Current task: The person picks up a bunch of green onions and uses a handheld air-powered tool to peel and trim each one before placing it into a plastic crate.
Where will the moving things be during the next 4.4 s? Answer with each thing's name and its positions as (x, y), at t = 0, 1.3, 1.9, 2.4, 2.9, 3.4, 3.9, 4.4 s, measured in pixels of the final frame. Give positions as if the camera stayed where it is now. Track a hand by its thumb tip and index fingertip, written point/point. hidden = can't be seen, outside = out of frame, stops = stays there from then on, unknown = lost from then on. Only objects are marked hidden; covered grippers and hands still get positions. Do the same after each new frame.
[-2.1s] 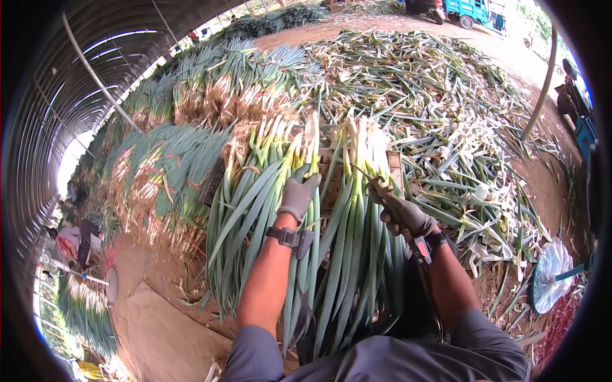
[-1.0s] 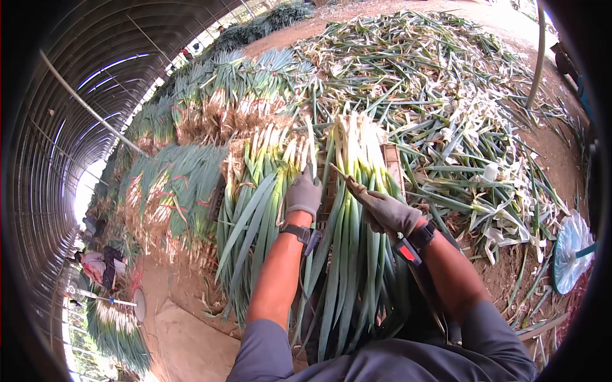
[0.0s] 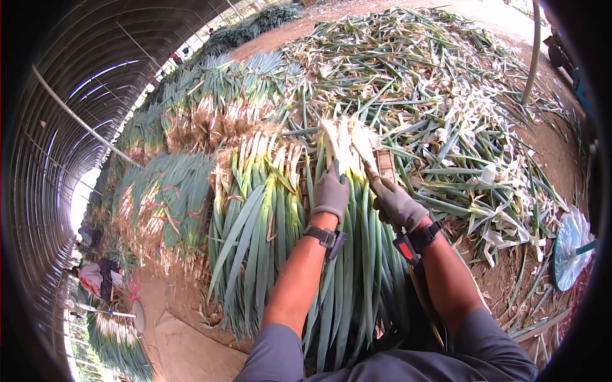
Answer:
air-powered peeling gun: (376, 179) (317, 203) (319, 201) (315, 206) (309, 223) (308, 236) (296, 225) (295, 204)
small bunch of green onions: hidden (278, 198) (274, 202) (255, 189) (281, 201) (287, 225) (286, 232) (285, 232)
left hand: (344, 175)/(336, 162) (279, 195)/(266, 192) (280, 204)/(266, 207) (264, 196)/(251, 190) (288, 194)/(275, 185) (292, 222)/(283, 212) (287, 235)/(286, 228) (301, 248)/(282, 234)
right hand: (374, 174)/(372, 192) (317, 206)/(322, 218) (321, 204)/(324, 212) (320, 212)/(320, 220) (308, 228)/(315, 237) (300, 230)/(312, 245) (285, 220)/(306, 234) (287, 200)/(293, 198)

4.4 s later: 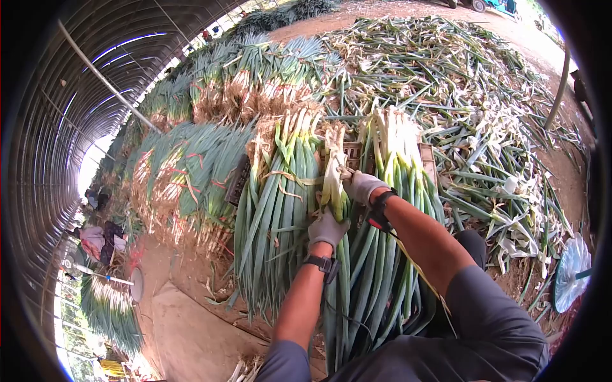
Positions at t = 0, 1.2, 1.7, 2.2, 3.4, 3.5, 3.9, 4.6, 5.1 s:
air-powered peeling gun: (349, 178) (427, 157) (376, 178) (371, 174) (354, 192) (350, 192) (336, 188) (369, 182) (411, 161)
small bunch of green onions: (333, 205) (396, 176) hidden hidden hidden hidden hidden hidden hidden
green onion: hidden (340, 171) (340, 171) (336, 172) (336, 196) (334, 196) (327, 207) (320, 176) (372, 176)
left hand: (349, 222)/(329, 207) (400, 177)/(395, 166) (327, 181)/(319, 181) (338, 175)/(325, 177) (334, 205)/(331, 200) (335, 210)/(329, 202) (334, 222)/(329, 211) (324, 177)/(314, 163) (370, 168)/(366, 164)
right hand: (345, 171)/(346, 172) (430, 158)/(419, 177) (378, 175)/(375, 198) (376, 174)/(372, 194) (350, 188)/(361, 206) (346, 188)/(356, 204) (331, 187)/(340, 195) (374, 179)/(373, 199) (411, 160)/(408, 186)

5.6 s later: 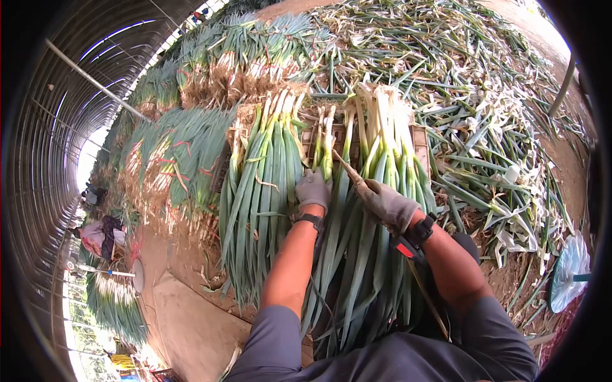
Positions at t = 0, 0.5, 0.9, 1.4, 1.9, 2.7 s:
air-powered peeling gun: (358, 181) (359, 183) (360, 179) (361, 180) (343, 194) (328, 202)
pair of green onions: (322, 167) (321, 166) (325, 163) (288, 125) (307, 153) (305, 182)
left hand: (327, 179)/(319, 175) (327, 176)/(320, 174) (329, 176)/(321, 174) (294, 137)/(286, 124) (316, 155)/(302, 150) (321, 182)/(314, 175)
right hand: (357, 184)/(363, 199) (359, 183)/(364, 198) (362, 182)/(367, 201) (362, 187)/(366, 199) (346, 199)/(345, 209) (321, 193)/(337, 220)

